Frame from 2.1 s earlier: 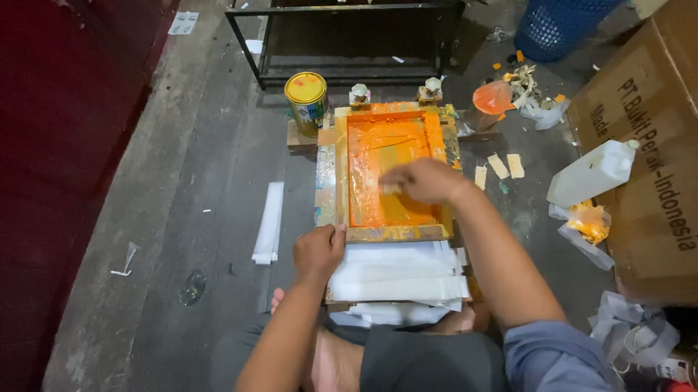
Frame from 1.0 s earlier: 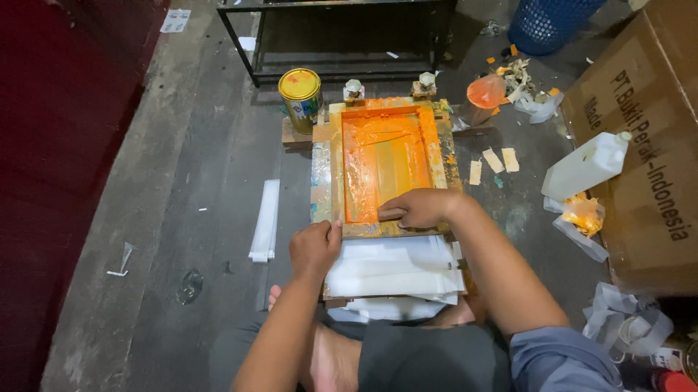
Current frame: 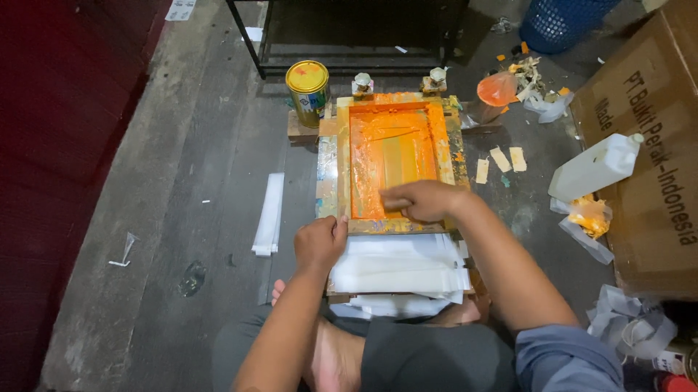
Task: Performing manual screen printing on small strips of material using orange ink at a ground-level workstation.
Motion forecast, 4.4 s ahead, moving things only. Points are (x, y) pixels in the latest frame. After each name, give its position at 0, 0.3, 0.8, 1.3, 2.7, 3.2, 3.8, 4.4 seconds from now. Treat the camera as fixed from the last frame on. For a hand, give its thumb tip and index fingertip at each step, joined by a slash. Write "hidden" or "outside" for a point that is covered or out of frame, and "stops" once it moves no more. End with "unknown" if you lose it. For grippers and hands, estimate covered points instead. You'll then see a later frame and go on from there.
wooden squeegee: (396, 203) (394, 193) (389, 156) (396, 211) (395, 198) (394, 176) (395, 190) (391, 171)
right hand: (407, 211)/(383, 198) (405, 203)/(384, 196) (400, 163)/(382, 149) (410, 219)/(384, 208) (408, 206)/(384, 193) (404, 186)/(386, 167) (408, 199)/(385, 194) (404, 177)/(384, 165)

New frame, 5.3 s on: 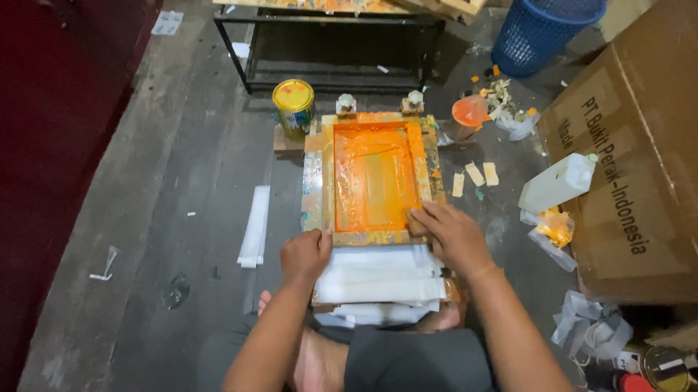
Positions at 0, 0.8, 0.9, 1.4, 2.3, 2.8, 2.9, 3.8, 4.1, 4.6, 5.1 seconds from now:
wooden squeegee: (420, 222) (419, 227) (418, 227) (418, 223) (439, 151) (438, 151) (437, 153) (435, 154) (437, 155) (430, 185) (422, 211)
orange-inked wooden screen frame: (374, 179) (379, 184) (378, 184) (379, 182) (385, 145) (384, 144) (382, 146) (382, 145) (381, 146) (380, 161) (382, 173)
translucent white strip: hidden hidden hidden hidden (385, 212) (385, 212) (385, 212) (386, 214) (393, 234) (366, 262) (368, 256)
left hand: (328, 230)/(317, 250) (327, 233)/(318, 254) (325, 233)/(318, 254) (313, 239)/(318, 254) (316, 245)/(323, 249) (361, 252)/(366, 236) (374, 256)/(382, 240) (380, 250)/(384, 243) (360, 260)/(370, 255) (331, 267)/(334, 261) (332, 259)/(328, 255)
right hand: (436, 232)/(413, 213) (424, 248)/(412, 218) (418, 250)/(409, 218) (410, 247)/(404, 220) (422, 177)/(438, 148) (421, 179)/(437, 150) (420, 180)/(436, 151) (418, 183)/(437, 153) (420, 184)/(437, 157) (420, 207)/(422, 182) (414, 231)/(409, 209)

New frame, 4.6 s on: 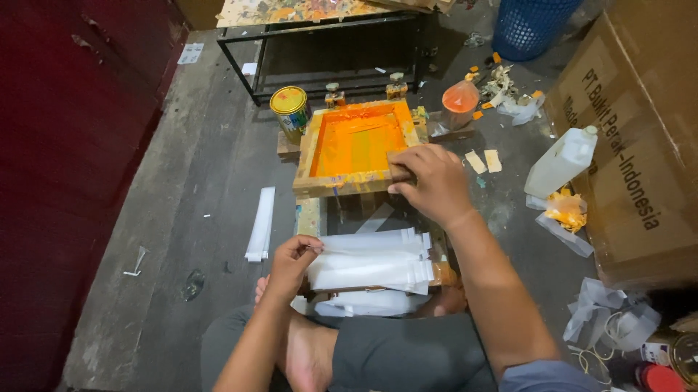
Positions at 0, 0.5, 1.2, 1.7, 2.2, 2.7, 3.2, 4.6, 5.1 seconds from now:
wooden squeegee: (406, 167) (405, 195) (406, 205) (397, 207) (404, 211) stops
orange-inked wooden screen frame: (357, 147) (363, 160) (363, 170) stops
translucent white strip: (351, 245) (354, 240) (351, 208) (348, 201) (355, 210) (351, 207) (359, 204) (370, 225) (369, 220)
left hand: (320, 251)/(322, 245) (321, 244)/(317, 241) (314, 236)/(309, 235) (314, 237)/(311, 233) (329, 245)/(325, 240) (335, 250)/(328, 245) (336, 254)/(330, 247) (332, 249)/(330, 246) (325, 249)/(335, 242)
right hand: (394, 187)/(393, 162) (396, 213)/(388, 191) (394, 228)/(388, 209) (385, 233)/(380, 198) (331, 240)/(340, 244) (342, 230)/(346, 234) (365, 203)/(363, 205) (405, 178)/(405, 179) (398, 189)/(408, 179)

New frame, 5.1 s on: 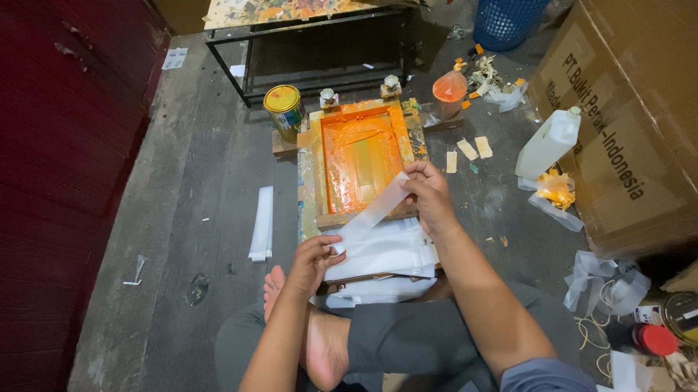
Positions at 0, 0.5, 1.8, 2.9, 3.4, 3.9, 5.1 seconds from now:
translucent white strip: (372, 213) (375, 205) (369, 206) (372, 202) (373, 203) (366, 213) outside
left hand: (329, 245)/(338, 237) (337, 243)/(335, 233) (335, 241)/(331, 228) (335, 243)/(333, 230) (334, 243)/(332, 229) (329, 256)/(323, 235) outside
right hand: (399, 181)/(407, 171) (405, 175)/(412, 163) (337, 243)/(340, 235) (400, 184)/(401, 174) (411, 174)/(412, 162) (418, 191)/(414, 175) outside

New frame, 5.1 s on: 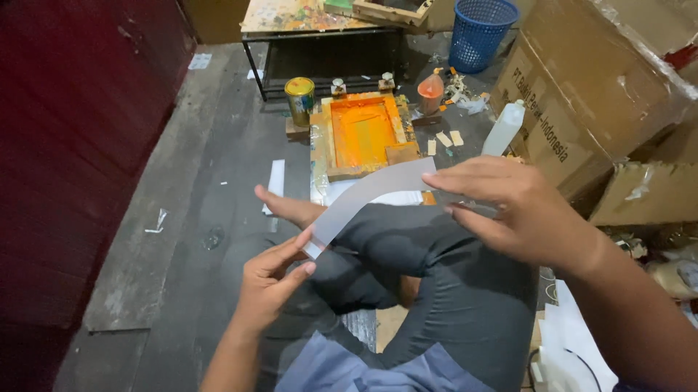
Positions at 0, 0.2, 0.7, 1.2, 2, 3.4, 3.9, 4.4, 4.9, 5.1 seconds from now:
translucent white strip: (362, 193) (378, 186) (345, 164) (271, 144) (264, 173) (268, 180) stops
left hand: (312, 273)/(308, 235) (312, 254)/(311, 224) (297, 199)/(294, 180) (243, 169)/(239, 164) (264, 192)/(259, 188) (319, 171)/(320, 168) (336, 176)/(335, 169) (338, 181)/(337, 174) stops
right hand: (458, 216)/(427, 182) (465, 216)/(438, 179) (392, 153)/(386, 138) (298, 123)/(293, 113) (267, 149)/(266, 149) (374, 143)/(369, 138) (380, 177)/(372, 173) (374, 179)/(371, 174) stops

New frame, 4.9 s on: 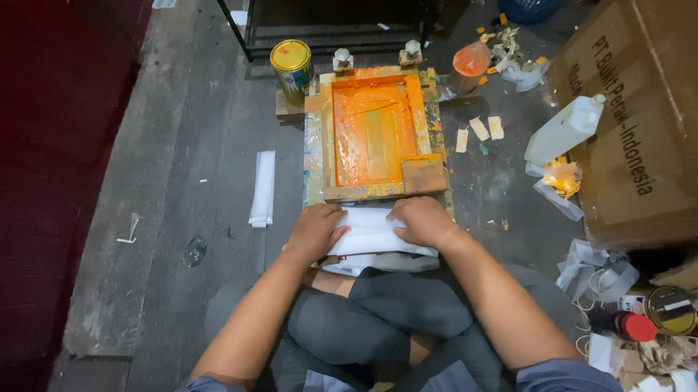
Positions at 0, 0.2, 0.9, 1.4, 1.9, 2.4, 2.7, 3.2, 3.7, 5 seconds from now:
translucent white strip: hidden hidden hidden (366, 223) (366, 225) (368, 207) (369, 204) (366, 209) (356, 232) (354, 234)
left hand: (346, 227)/(345, 214) (347, 227)/(345, 214) (337, 226)/(343, 223) (331, 227)/(339, 222) (332, 225)/(341, 221) (321, 213)/(326, 207) (325, 212)/(326, 203) (323, 210)/(324, 201) (324, 208)/(323, 198) (340, 225)/(340, 210)
right hand: (397, 231)/(392, 220) (396, 229)/(392, 219) (393, 238)/(391, 229) (395, 237)/(393, 234) (401, 229)/(395, 225) (411, 211)/(410, 200) (416, 206)/(419, 196) (409, 214)/(409, 199) (389, 258)/(373, 229) (370, 274)/(362, 264)

